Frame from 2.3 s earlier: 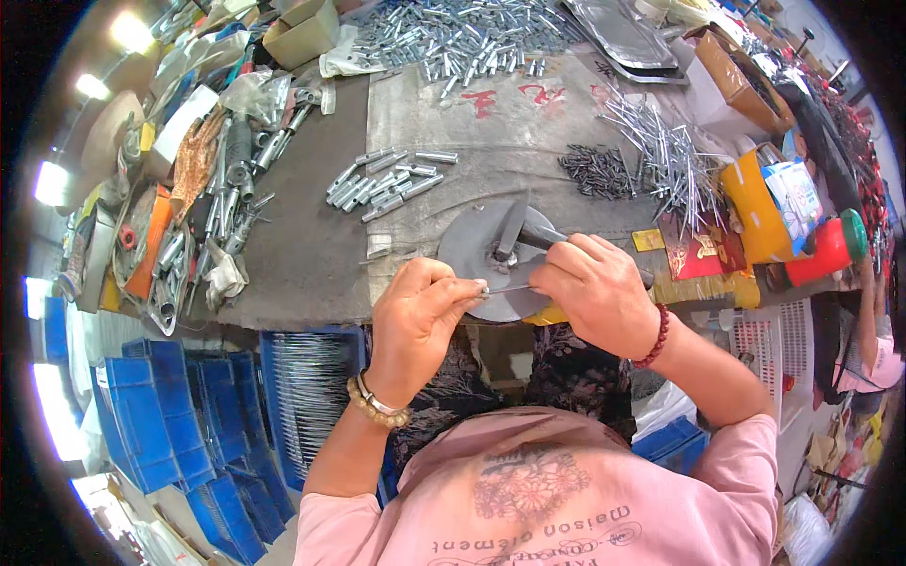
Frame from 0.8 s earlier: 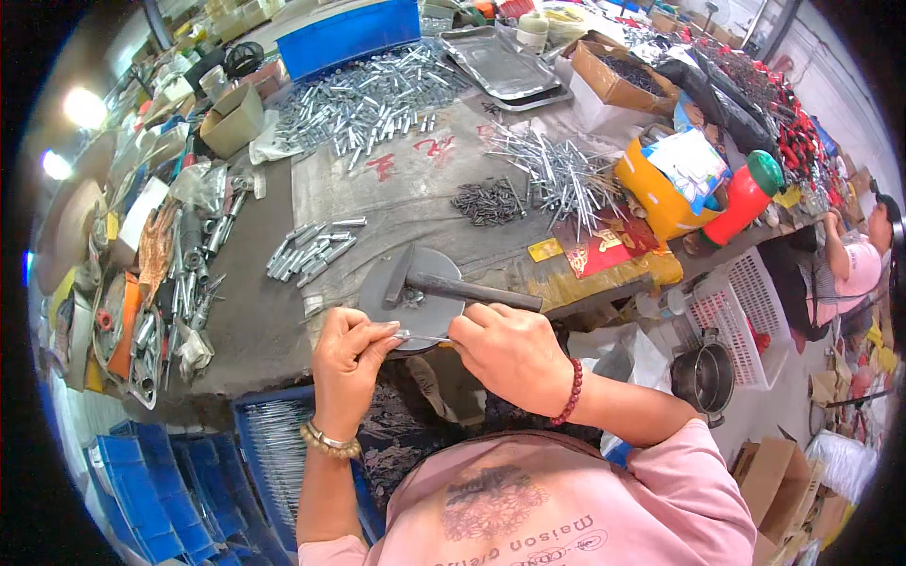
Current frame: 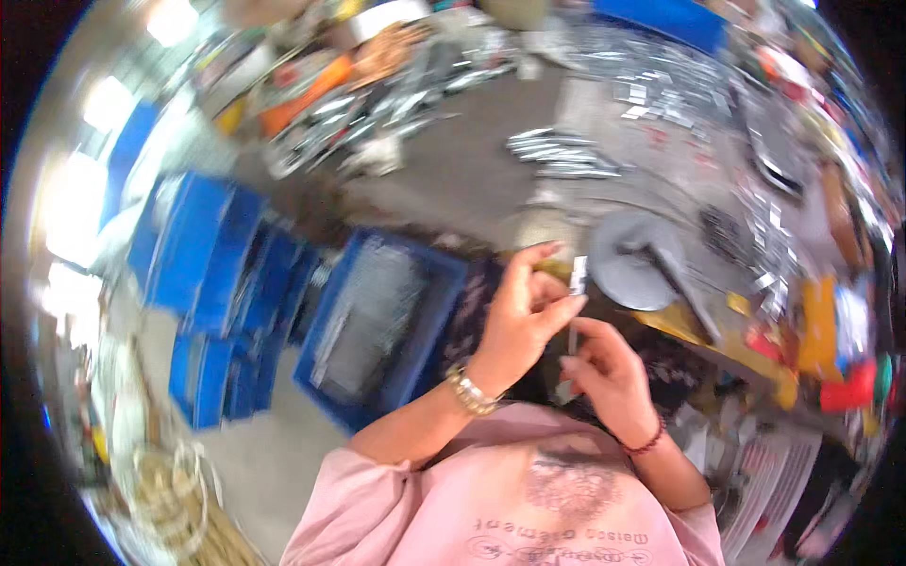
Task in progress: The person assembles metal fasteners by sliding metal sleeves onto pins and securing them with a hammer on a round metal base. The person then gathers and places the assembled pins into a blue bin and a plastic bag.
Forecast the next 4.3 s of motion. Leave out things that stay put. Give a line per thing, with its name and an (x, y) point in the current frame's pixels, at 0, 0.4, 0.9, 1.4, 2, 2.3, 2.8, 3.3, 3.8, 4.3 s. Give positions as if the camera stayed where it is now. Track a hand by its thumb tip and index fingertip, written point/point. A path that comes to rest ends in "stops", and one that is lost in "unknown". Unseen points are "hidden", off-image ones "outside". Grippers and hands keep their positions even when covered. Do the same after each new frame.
metal sleeve and pin assembly: (576, 290) (341, 349) (326, 360) hidden hidden hidden hidden hidden hidden hidden
silver metal sleeve: hidden hidden hidden hidden (562, 195) (602, 263) (605, 265) (600, 261) (611, 272) (609, 276)
long thin metal pin: hidden hidden hidden hidden hidden (758, 253) (766, 300) (737, 295) (637, 292) (631, 286)
left hand: (572, 300)/(548, 248) (353, 349)/(336, 343) (327, 358)/(313, 356) (475, 196)/(474, 186) (555, 205)/(554, 193) (590, 267)/(592, 256) (599, 276)/(602, 261) (594, 270)/(597, 258) (603, 277)/(607, 264) (601, 281)/(608, 267)
right hand: (564, 367)/(569, 326) (565, 359)/(556, 329) (574, 357)/(564, 338) (569, 365)/(561, 347) (741, 296)/(746, 286) (738, 274)/(744, 276) (772, 305)/(775, 303) (732, 295)/(737, 288) (649, 313)/(655, 308) (646, 310)/(654, 306)

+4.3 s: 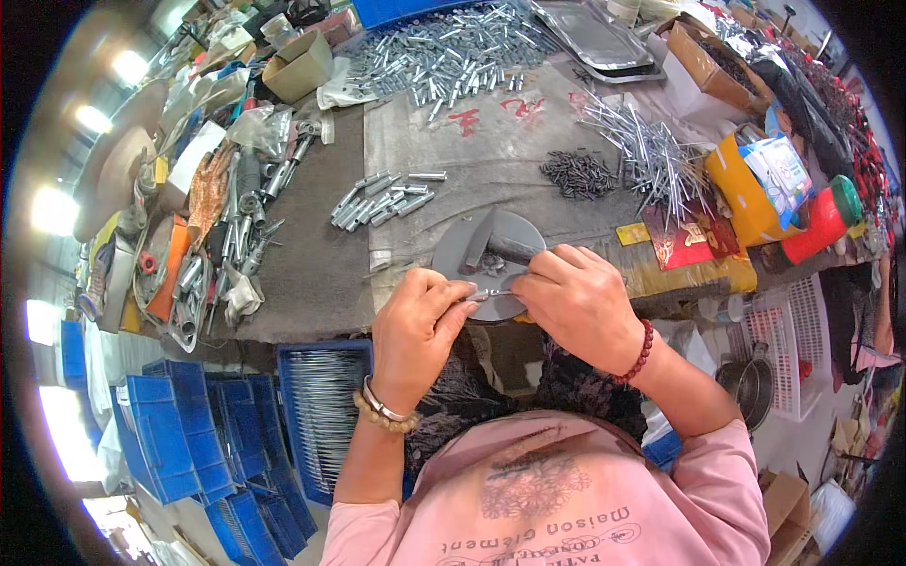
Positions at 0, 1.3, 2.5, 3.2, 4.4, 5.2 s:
silver metal sleeve: (474, 296) (475, 297) (478, 291) (481, 294) (481, 297) (451, 310)
long thin metal pin: (501, 293) (523, 288) (505, 290) (525, 291) (517, 305) (483, 360)
left hand: (470, 305)/(469, 288) (468, 305)/(467, 288) (470, 303)/(471, 285) (469, 303)/(472, 283) (466, 304)/(472, 288) (458, 336)/(430, 300)
right hand: (530, 305)/(534, 299) (604, 199)/(604, 183) (504, 293)/(470, 238) (565, 271)/(544, 232) (545, 318)/(543, 304) (490, 381)/(479, 365)

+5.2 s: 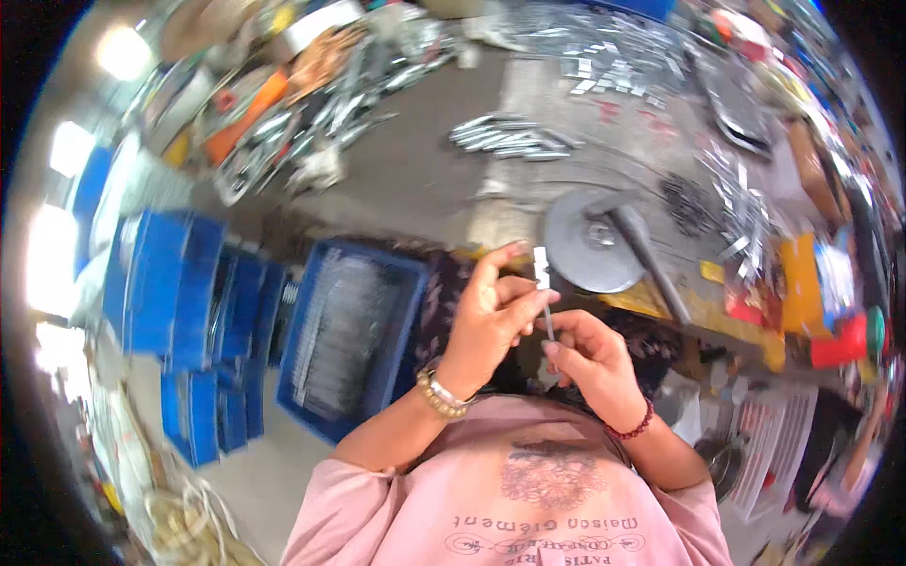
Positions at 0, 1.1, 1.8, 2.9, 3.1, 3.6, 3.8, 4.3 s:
silver metal sleeve: (541, 266) (297, 385) hidden hidden hidden hidden hidden hidden
long thin metal pin: (549, 325) (325, 401) hidden hidden hidden hidden hidden hidden
long thin metal pin: hidden hidden hidden (724, 256) (645, 271) (612, 265) (606, 267) (599, 269)
left hand: (541, 292)/(521, 248) (298, 380)/(289, 378) (511, 173)/(515, 159) (559, 250)/(563, 235) (557, 261)/(563, 246) (563, 259)/(567, 243) (561, 260)/(566, 244) (561, 266)/(570, 252)
right hand: (547, 348)/(541, 330) (541, 345)/(528, 333) (553, 360)/(541, 345) (731, 263)/(733, 259) (648, 280)/(654, 269) (631, 283)/(632, 281) (631, 287)/(629, 282) (620, 291)/(620, 285)

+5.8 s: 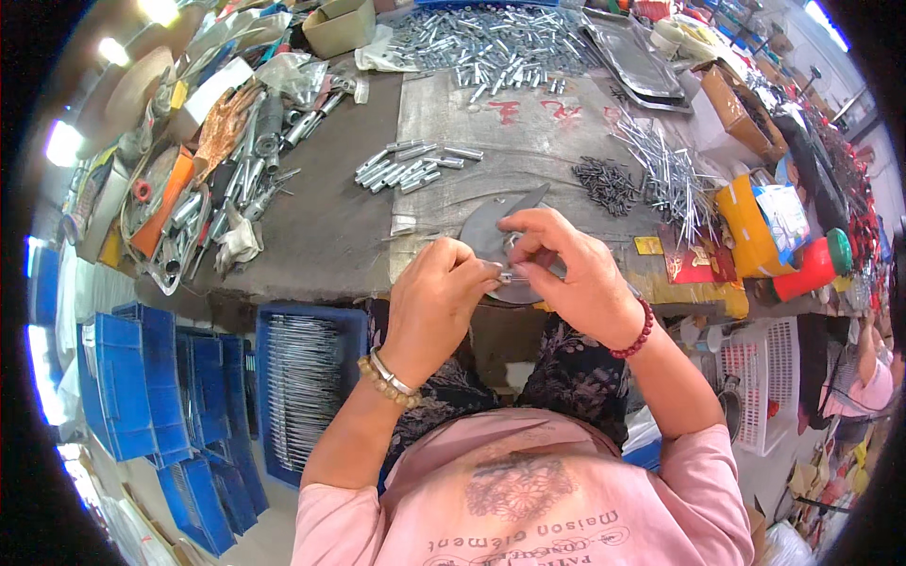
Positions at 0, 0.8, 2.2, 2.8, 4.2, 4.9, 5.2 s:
dark metal hammer: (531, 202) (531, 202) (556, 267) (553, 249) (555, 240) stops
silver metal sleeve: (501, 276) hidden (496, 275) (491, 277) (284, 443) (282, 461) hidden
long thin metal pin: (522, 280) hidden (532, 278) (534, 276) (311, 450) (312, 468) hidden
left hand: (487, 284)/(489, 271) (488, 280)/(485, 266) (481, 283)/(486, 264) (479, 282)/(485, 266) (297, 438)/(283, 433) (281, 458)/(275, 454) (244, 390)/(242, 384)
right hand: (526, 269)/(509, 226) (507, 287)/(478, 245) (587, 303)/(566, 261) (580, 283)/(559, 243) (480, 368)/(464, 349) (493, 353)/(478, 344) (487, 370)/(472, 359)

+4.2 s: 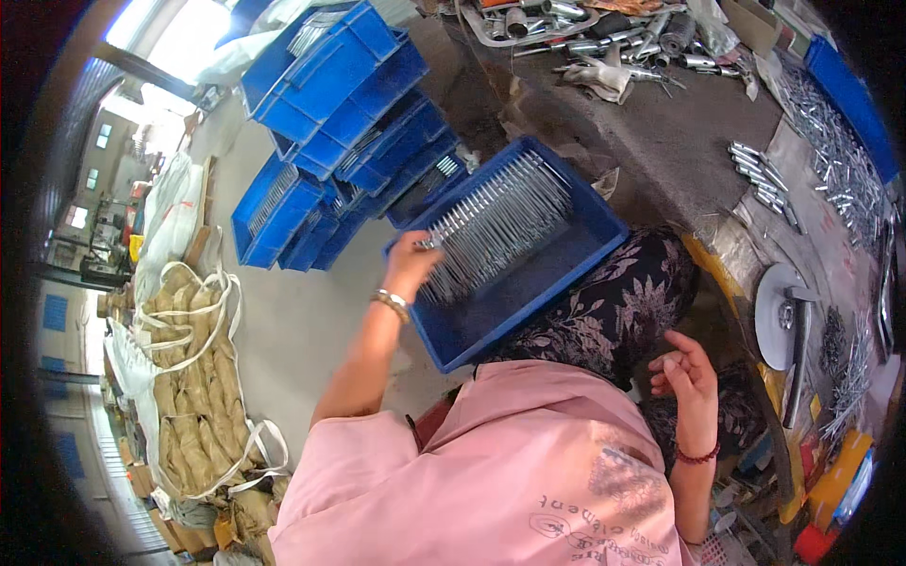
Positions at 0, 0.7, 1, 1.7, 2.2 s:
silver metal sleeve: (426, 245) (397, 254) hidden hidden hidden
long thin metal pin: (442, 272) (415, 283) hidden hidden hidden
left hand: (444, 253)/(433, 237) (400, 252)/(398, 244) (459, 176)/(460, 169) (748, 201)/(749, 184) (765, 245)/(770, 233)
right hand: (669, 361)/(667, 336) (678, 360)/(672, 342) (661, 367)/(658, 348) (697, 407)/(704, 382) (833, 421)/(839, 424)

